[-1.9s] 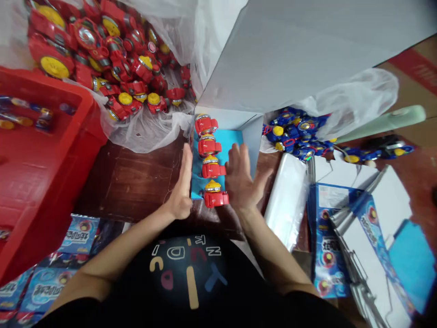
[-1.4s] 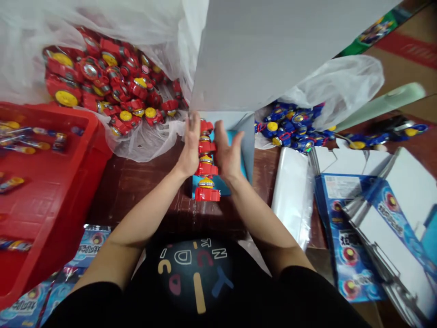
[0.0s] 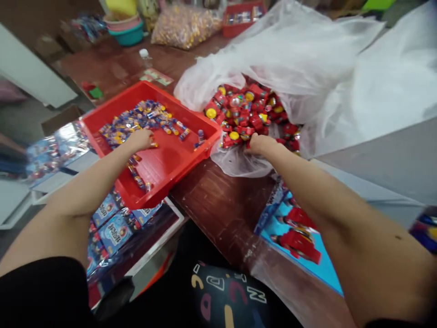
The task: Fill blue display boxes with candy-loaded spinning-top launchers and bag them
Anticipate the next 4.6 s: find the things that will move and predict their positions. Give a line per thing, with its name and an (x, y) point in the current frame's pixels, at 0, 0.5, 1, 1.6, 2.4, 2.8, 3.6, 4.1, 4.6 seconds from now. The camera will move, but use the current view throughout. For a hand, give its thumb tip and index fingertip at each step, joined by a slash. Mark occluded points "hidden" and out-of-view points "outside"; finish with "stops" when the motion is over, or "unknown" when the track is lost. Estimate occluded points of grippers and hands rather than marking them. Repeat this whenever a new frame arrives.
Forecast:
red spinning-top launcher: (250, 143) (253, 133) (297, 188) (402, 264) outside (407, 311) outside (423, 307) (400, 289)
candy tube with yellow cap: hidden (183, 129) (236, 186) (307, 237) (367, 241) (349, 269) (351, 268) (353, 268) hidden
right hand: (244, 151)/(251, 138) (256, 131)/(252, 130) (265, 205)/(282, 192) (383, 283)/(395, 283) (415, 262)/(399, 233) outside/(382, 298) outside/(401, 322) outside/(418, 314) outside/(380, 287)

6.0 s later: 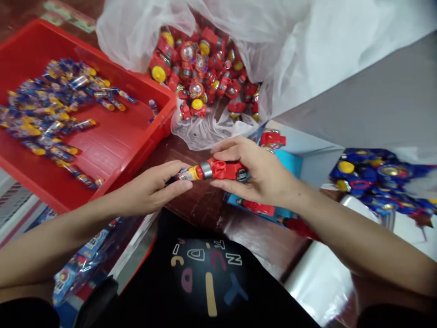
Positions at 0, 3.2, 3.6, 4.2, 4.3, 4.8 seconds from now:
red spinning-top launcher: (225, 170) (320, 200) stops
blue spinning-top launcher: hidden hidden (420, 195) outside outside (366, 175)
candy tube with yellow cap: hidden hidden hidden (288, 189) (285, 192) (286, 172)
right hand: (213, 187)/(213, 165) (396, 170)/(394, 166) (391, 194)/(418, 180) (405, 214)/outside (397, 217)/(427, 206) (353, 208)/outside

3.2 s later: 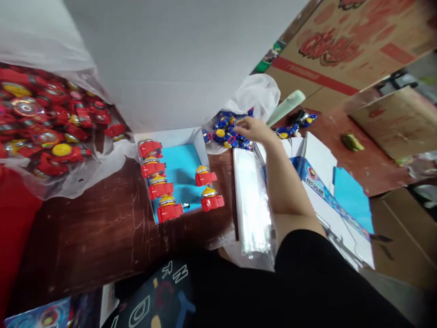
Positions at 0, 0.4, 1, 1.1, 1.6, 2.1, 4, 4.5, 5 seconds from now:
blue spinning-top launcher: hidden (243, 140) (191, 178) (190, 186) (176, 166) (206, 131) (175, 149) stops
blue spinning-top launcher: hidden hidden hidden hidden hidden hidden hidden (167, 205) (205, 183)
candy tube with yellow cap: hidden hidden (151, 204) (150, 208) (134, 196) (175, 151) hidden hidden hidden
candy tube with yellow cap: hidden hidden hidden hidden hidden hidden (18, 254) (141, 225) (160, 204)
right hand: (228, 132)/(231, 128) (235, 147)/(239, 132) (186, 191)/(192, 168) (181, 198)/(189, 180) (195, 187)/(183, 158) (208, 151)/(201, 122) unknown

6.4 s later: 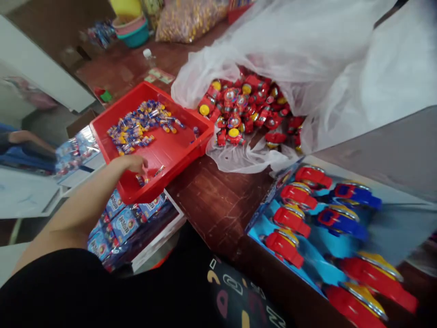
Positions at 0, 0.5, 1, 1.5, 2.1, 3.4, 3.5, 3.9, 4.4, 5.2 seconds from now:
blue spinning-top launcher: hidden hidden outside (328, 274) (384, 260) (331, 249) stops
candy tube with yellow cap: hidden hidden (169, 152) (257, 225) (361, 253) hidden hidden hidden hidden hidden
candy tube with yellow cap: hidden hidden hidden hidden hidden hidden hidden (147, 155) (240, 235) (266, 266)

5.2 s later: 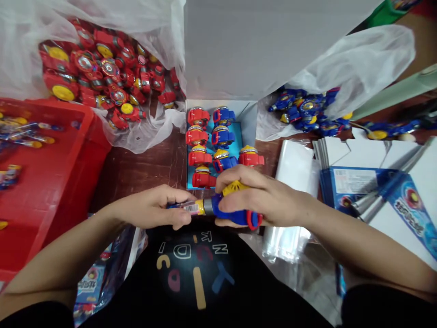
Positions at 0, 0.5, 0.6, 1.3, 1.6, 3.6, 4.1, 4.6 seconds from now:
blue spinning-top launcher: (236, 204) (236, 198) (239, 209) (253, 215) hidden (226, 182) stops
candy tube with yellow cap: (188, 208) (189, 194) (193, 205) (204, 204) hidden hidden hidden hidden
candy tube with yellow cap: hidden hidden hidden hidden hidden outside (60, 149) (168, 147)
left hand: (198, 220)/(190, 221) (202, 209)/(202, 189) (201, 212)/(197, 207) (210, 209)/(214, 195) (231, 191)/(234, 155) outside unknown
right hand: (220, 218)/(216, 205) (217, 219)/(225, 192) (219, 226)/(223, 207) (242, 229)/(235, 204) unknown

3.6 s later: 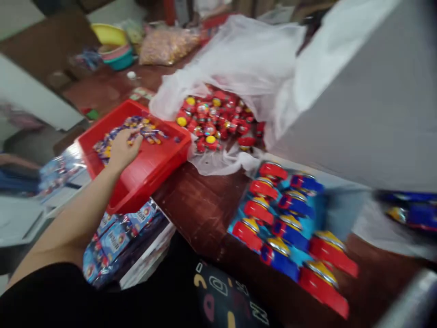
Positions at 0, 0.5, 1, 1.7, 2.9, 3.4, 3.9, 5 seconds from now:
blue spinning-top launcher: hidden hidden (435, 279) outside (345, 198) stops
blue spinning-top launcher: hidden hidden hidden hidden (370, 234) (400, 247) hidden hidden
candy tube with yellow cap: (135, 137) (170, 155) (238, 189) (337, 227) hidden hidden hidden hidden
candy tube with yellow cap: hidden hidden hidden hidden hidden hidden (217, 165) (327, 262)

